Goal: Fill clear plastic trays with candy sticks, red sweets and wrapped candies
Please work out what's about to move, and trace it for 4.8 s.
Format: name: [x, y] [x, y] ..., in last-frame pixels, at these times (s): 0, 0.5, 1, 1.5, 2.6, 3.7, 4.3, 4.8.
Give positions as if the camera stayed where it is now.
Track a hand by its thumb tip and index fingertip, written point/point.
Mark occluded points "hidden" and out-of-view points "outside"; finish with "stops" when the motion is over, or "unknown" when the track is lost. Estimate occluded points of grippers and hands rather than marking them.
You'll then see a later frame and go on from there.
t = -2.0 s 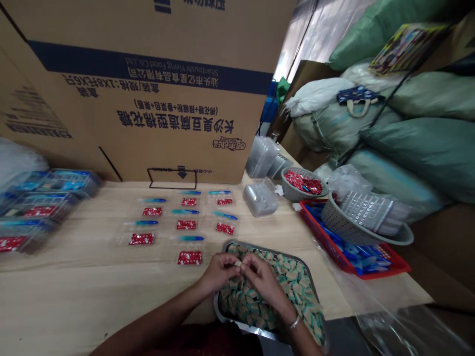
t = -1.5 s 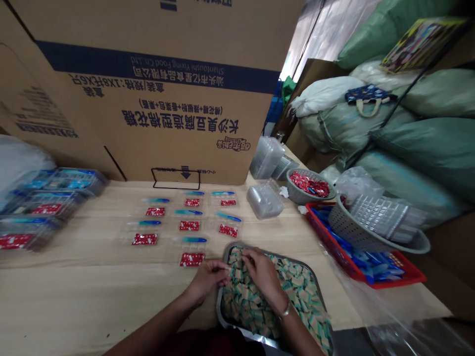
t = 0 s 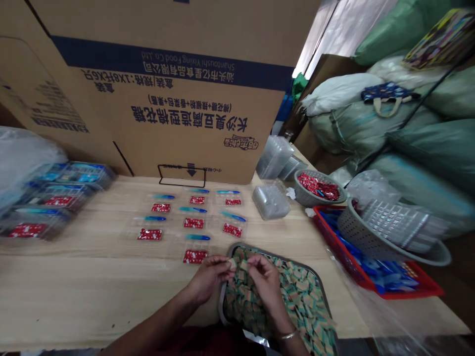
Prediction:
stack of green and tan wrapped candies: [232, 265] [233, 272] [229, 272] [235, 265] [212, 224] [217, 226] stops
stack of green and tan wrapped candies: hidden hidden hidden hidden hidden hidden [235, 276] [219, 273]
left hand: [233, 265]/[231, 263] [237, 277]/[236, 274] [235, 275]/[231, 272] [239, 267]/[236, 265] [209, 238]/[215, 224] [229, 264]/[232, 269] [239, 283]/[236, 277] [217, 279]/[219, 275]
right hand: [244, 264]/[247, 266] [238, 274]/[239, 278] [240, 260]/[234, 260] [239, 264]/[237, 264] [217, 223]/[215, 223] [240, 273]/[235, 273] [237, 277]/[234, 287] [236, 275]/[231, 277]

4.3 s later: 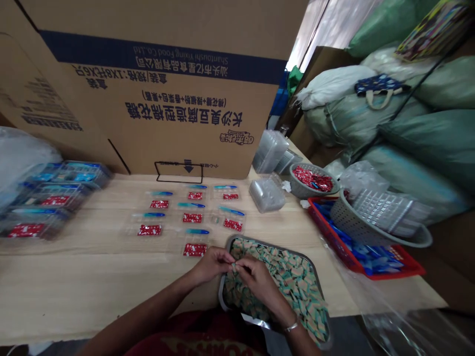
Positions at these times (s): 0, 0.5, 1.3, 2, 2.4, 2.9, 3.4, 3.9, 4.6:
stack of green and tan wrapped candies: [234, 266] [217, 264] [238, 264] [238, 263] [238, 268] [240, 267] [234, 266] [235, 261] [210, 246]
left hand: [238, 271]/[235, 267] [216, 269]/[219, 266] [238, 268]/[238, 265] [241, 266]/[238, 263] [242, 271]/[239, 269] [242, 272]/[239, 268] [239, 270]/[236, 263] [240, 262]/[235, 258] [215, 249]/[211, 242]
right hand: [235, 267]/[233, 276] [234, 265]/[230, 267] [242, 266]/[240, 270] [248, 269]/[242, 271] [242, 268]/[239, 273] [242, 271]/[238, 260] [249, 246]/[244, 247] [236, 260]/[237, 264] [217, 250]/[215, 249]

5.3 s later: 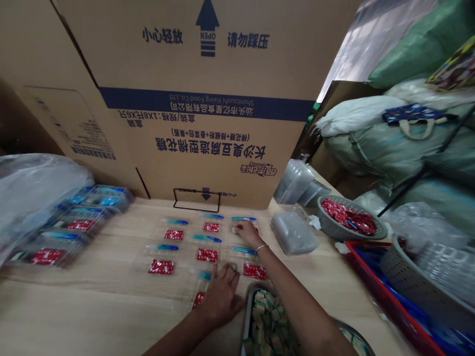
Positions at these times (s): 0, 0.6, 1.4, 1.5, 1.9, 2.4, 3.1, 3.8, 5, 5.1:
stack of green and tan wrapped candies: hidden hidden [260, 321] [264, 320] [261, 329] [264, 338] [256, 340] [252, 341] [244, 322] [243, 320]
left hand: [243, 302]/[241, 275] [239, 303]/[240, 274] [261, 319]/[258, 317] [264, 324]/[260, 319] [266, 326]/[257, 317] [269, 330]/[260, 322] [257, 338]/[254, 329] [257, 337]/[251, 327] [248, 322]/[242, 315] [247, 318]/[242, 309]
right hand: [232, 227]/[233, 229] [238, 229]/[237, 231] [274, 305]/[270, 308] [266, 314]/[264, 315] [273, 307]/[265, 308] [266, 329]/[265, 332] [252, 325]/[254, 332] [270, 308]/[263, 308] [264, 304]/[257, 299] [257, 306]/[253, 297]

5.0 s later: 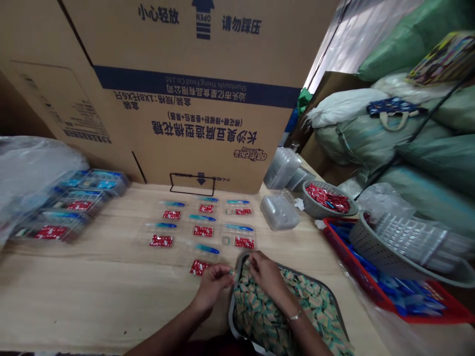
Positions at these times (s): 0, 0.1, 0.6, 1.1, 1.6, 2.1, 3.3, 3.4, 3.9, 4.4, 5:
stack of green and tan wrapped candies: [233, 274] [233, 273] [214, 282] [177, 265] [182, 262] [183, 266] stops
left hand: [237, 276]/[232, 273] [236, 273]/[232, 269] [218, 285]/[217, 283] [170, 274]/[179, 262] [180, 264]/[182, 266] [210, 277]/[210, 283] [240, 291]/[238, 279] [236, 290]/[235, 272] [244, 285]/[240, 279] [237, 284]/[234, 280] [240, 280]/[238, 277]
right hand: [251, 266]/[245, 263] [245, 266]/[242, 261] [217, 283]/[216, 283] [184, 265]/[180, 265] [192, 268]/[187, 266] [250, 283]/[246, 284] [248, 281]/[246, 286] [251, 279]/[248, 284] [244, 282]/[242, 290] [251, 275]/[245, 280] [241, 279]/[241, 288]

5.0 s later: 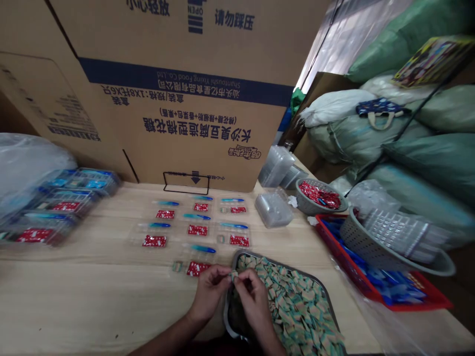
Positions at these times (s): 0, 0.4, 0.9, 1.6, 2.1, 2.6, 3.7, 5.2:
stack of green and tan wrapped candies: [234, 276] [228, 278] [230, 281] [209, 274] [188, 247] [179, 233] hidden [180, 232]
left hand: [234, 277]/[232, 275] [232, 280]/[227, 278] [234, 278]/[231, 276] [213, 276]/[211, 272] [185, 251]/[187, 244] [182, 249]/[180, 236] [180, 236]/[182, 241] [256, 291]/[254, 284]
right hand: [235, 277]/[236, 285] [244, 269]/[240, 274] [235, 281]/[233, 285] [213, 271]/[212, 271] [196, 247]/[194, 248] [182, 231]/[178, 232] [291, 312]/[289, 306] [257, 287]/[252, 286]

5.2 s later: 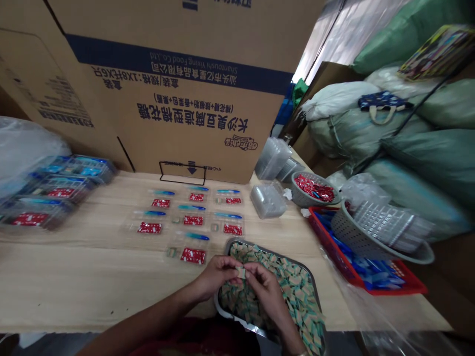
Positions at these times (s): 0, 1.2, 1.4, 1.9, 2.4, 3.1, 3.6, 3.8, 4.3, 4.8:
stack of green and tan wrapped candies: [241, 272] [230, 269] [235, 275] [228, 266] [227, 263] [220, 266] [186, 239] [193, 250] [182, 245] [182, 203]
left hand: [245, 275]/[243, 269] [232, 276]/[230, 265] [239, 280]/[237, 273] [230, 271]/[229, 263] [230, 265]/[228, 261] [227, 270]/[223, 262] [187, 238]/[185, 233] [199, 252]/[198, 247] [181, 246]/[182, 243] [178, 214]/[180, 207]
right hand: [246, 271]/[242, 271] [246, 281]/[242, 287] [241, 277]/[241, 282] [255, 275]/[250, 281] [244, 259]/[240, 261] [237, 257]/[233, 257] [213, 254]/[211, 255] [193, 250]/[195, 251] [182, 249]/[185, 246] [186, 206]/[185, 205]

